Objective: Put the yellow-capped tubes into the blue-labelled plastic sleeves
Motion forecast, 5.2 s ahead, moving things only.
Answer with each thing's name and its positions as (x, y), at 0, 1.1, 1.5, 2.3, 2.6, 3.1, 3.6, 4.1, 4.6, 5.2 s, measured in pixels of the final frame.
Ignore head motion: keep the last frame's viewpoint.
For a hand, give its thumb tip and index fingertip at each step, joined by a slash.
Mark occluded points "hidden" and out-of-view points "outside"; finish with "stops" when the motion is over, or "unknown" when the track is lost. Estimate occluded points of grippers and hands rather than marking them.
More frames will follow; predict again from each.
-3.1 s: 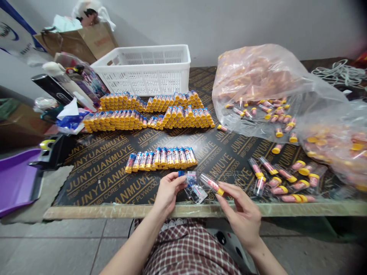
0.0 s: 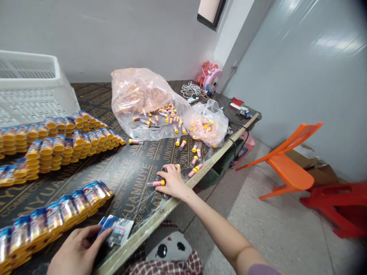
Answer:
yellow-capped pink tube: (157, 183) (131, 204) (124, 213) (112, 246) (116, 251) (114, 250) (112, 250) outside hidden hidden
blue-labelled plastic sleeve: (116, 228) (96, 221) (97, 222) (108, 239) (113, 244) (113, 243) (112, 242) outside hidden hidden
yellow-capped pink tube: hidden hidden hidden (161, 193) (161, 193) (161, 193) (161, 193) (161, 194) (162, 194) (149, 197)
left hand: (108, 230)/(102, 233) (93, 221)/(93, 222) (80, 226)/(86, 230) (110, 235)/(107, 228) (114, 237)/(113, 230) (113, 238)/(118, 230) (108, 240)/(115, 230) outside (67, 234)/(66, 237) (99, 232)/(99, 235)
right hand: (155, 190)/(156, 176) (137, 208)/(133, 201) (134, 219)/(122, 212) (119, 258)/(106, 224) (123, 263)/(101, 230) (132, 252)/(109, 223) (129, 252)/(107, 222) (130, 218)/(132, 182) (161, 188)/(156, 189) (140, 204)/(141, 201)

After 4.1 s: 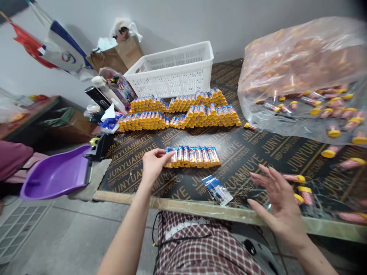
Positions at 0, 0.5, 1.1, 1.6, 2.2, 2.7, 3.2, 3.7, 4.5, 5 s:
yellow-capped pink tube: (279, 202) (279, 203) (263, 194) (260, 190) (240, 190) (223, 192) (230, 196) (235, 208) (210, 184) (164, 158)
blue-labelled plastic sleeve: hidden hidden (221, 191) (215, 179) (214, 177) (216, 176) (228, 189) (233, 200) (209, 179) (164, 156)
left hand: (177, 154)/(173, 156) (201, 171)/(198, 172) (210, 184)/(210, 186) (218, 184)/(208, 176) (212, 173)/(209, 178) (219, 177)/(215, 173) (238, 208)/(235, 196) (239, 198)/(236, 195) (211, 176)/(208, 175) (167, 148)/(163, 152)
right hand: (249, 199)/(267, 170) (287, 198)/(276, 193) (254, 192)/(254, 191) (262, 197)/(260, 187) (248, 204)/(246, 193) (238, 207)/(229, 199) (242, 208)/(249, 179) (242, 219)/(235, 182) unknown

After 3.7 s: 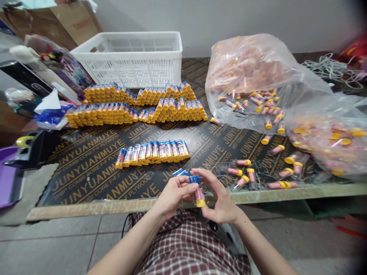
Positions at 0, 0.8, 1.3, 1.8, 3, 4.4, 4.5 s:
yellow-capped pink tube: (198, 195) (177, 177) (129, 155) hidden hidden hidden hidden
blue-labelled plastic sleeve: (197, 189) (175, 172) (129, 153) hidden hidden hidden hidden
yellow-capped pink tube: (234, 172) (234, 172) (234, 172) hidden (203, 176) (197, 195) (199, 195)
blue-labelled plastic sleeve: hidden hidden hidden (187, 182) (179, 170) (195, 190) (197, 189)
left hand: (200, 186)/(199, 183) (177, 169)/(175, 168) (131, 145)/(127, 149) (182, 178)/(178, 180) (178, 166)/(176, 170) (201, 188)/(200, 187) (201, 188)/(200, 187)

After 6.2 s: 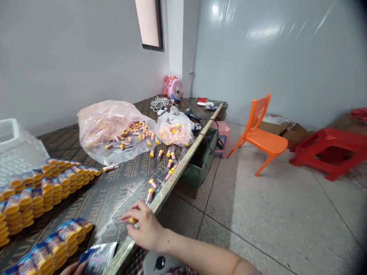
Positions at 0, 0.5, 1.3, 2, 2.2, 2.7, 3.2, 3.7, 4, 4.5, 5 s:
yellow-capped pink tube: (127, 220) (120, 228) (60, 266) (72, 271) (76, 269) (73, 273) outside outside stops
blue-labelled plastic sleeve: hidden hidden (54, 273) (79, 263) (81, 263) (75, 266) outside outside stops
yellow-capped pink tube: (150, 196) (150, 196) (150, 196) (150, 196) (150, 196) (150, 196) (150, 196) (149, 196) (153, 194) (121, 212) (108, 229)
blue-labelled plastic sleeve: hidden hidden hidden hidden hidden hidden hidden hidden (98, 252) (71, 255) (66, 257)
right hand: (128, 228)/(119, 223) (128, 229)/(117, 228) (105, 253)/(86, 252) (109, 259)/(76, 241) (111, 261)/(78, 244) (106, 263)/(78, 244) (107, 235)/(99, 205) (140, 195)/(133, 193) (148, 197)/(145, 197) (112, 218)/(111, 214) (110, 234)/(101, 230)

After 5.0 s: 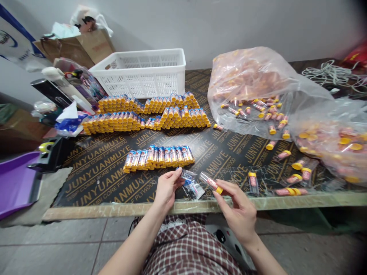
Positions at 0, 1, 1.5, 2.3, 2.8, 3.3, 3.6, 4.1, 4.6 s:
yellow-capped pink tube: (211, 183) (203, 200) (204, 200) (184, 151) stops
blue-labelled plastic sleeve: (188, 176) (202, 195) (202, 194) (183, 147) stops
yellow-capped pink tube: (253, 182) (253, 182) (253, 182) (253, 182) (252, 181) (243, 176) (222, 180) (212, 182) (199, 186)
blue-labelled plastic sleeve: hidden hidden hidden hidden (193, 187) (193, 186) (190, 178) (190, 174) (190, 177)
left hand: (184, 169)/(182, 174) (208, 193)/(206, 190) (209, 193)/(208, 189) (189, 148)/(183, 142) (189, 180)/(183, 181) (185, 181)/(184, 183) (188, 177)/(182, 178) (187, 170)/(185, 174) (189, 171)/(189, 171)
right hand: (218, 194)/(216, 185) (210, 209)/(203, 177) (211, 211)/(205, 179) (227, 182)/(231, 163) (248, 176)/(257, 167) (238, 175)/(241, 162) (227, 187)/(224, 181) (221, 195)/(217, 186) (214, 197)/(204, 189)

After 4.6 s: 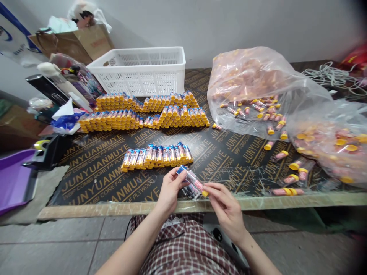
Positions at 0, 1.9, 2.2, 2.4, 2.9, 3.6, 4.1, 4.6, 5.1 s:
yellow-capped pink tube: (197, 186) (175, 151) hidden hidden hidden hidden hidden hidden hidden
blue-labelled plastic sleeve: (188, 176) (174, 148) hidden hidden hidden hidden hidden hidden hidden
yellow-capped pink tube: hidden hidden hidden (248, 182) (239, 184) (236, 183) (208, 187) (197, 187) (198, 193)
blue-labelled plastic sleeve: hidden hidden hidden (191, 186) (190, 185) (185, 176) (187, 175) (186, 178) (195, 187)
yellow-capped pink tube: (279, 192) (279, 192) (277, 191) (260, 193) (251, 193) stops
left hand: (187, 170)/(187, 171) (184, 146)/(176, 142) (185, 158)/(180, 165) (186, 182)/(181, 183) (181, 178)/(182, 178) (188, 180)/(182, 173) (183, 169)/(182, 175) (189, 175)/(185, 173) (200, 187)/(199, 184)
right hand: (212, 197)/(202, 188) (281, 155)/(293, 154) (263, 163)/(267, 158) (245, 170)/(246, 162) (240, 181)/(233, 167) (234, 184)/(231, 183) (207, 189)/(206, 183) (202, 194)/(200, 183) (205, 202)/(203, 175)

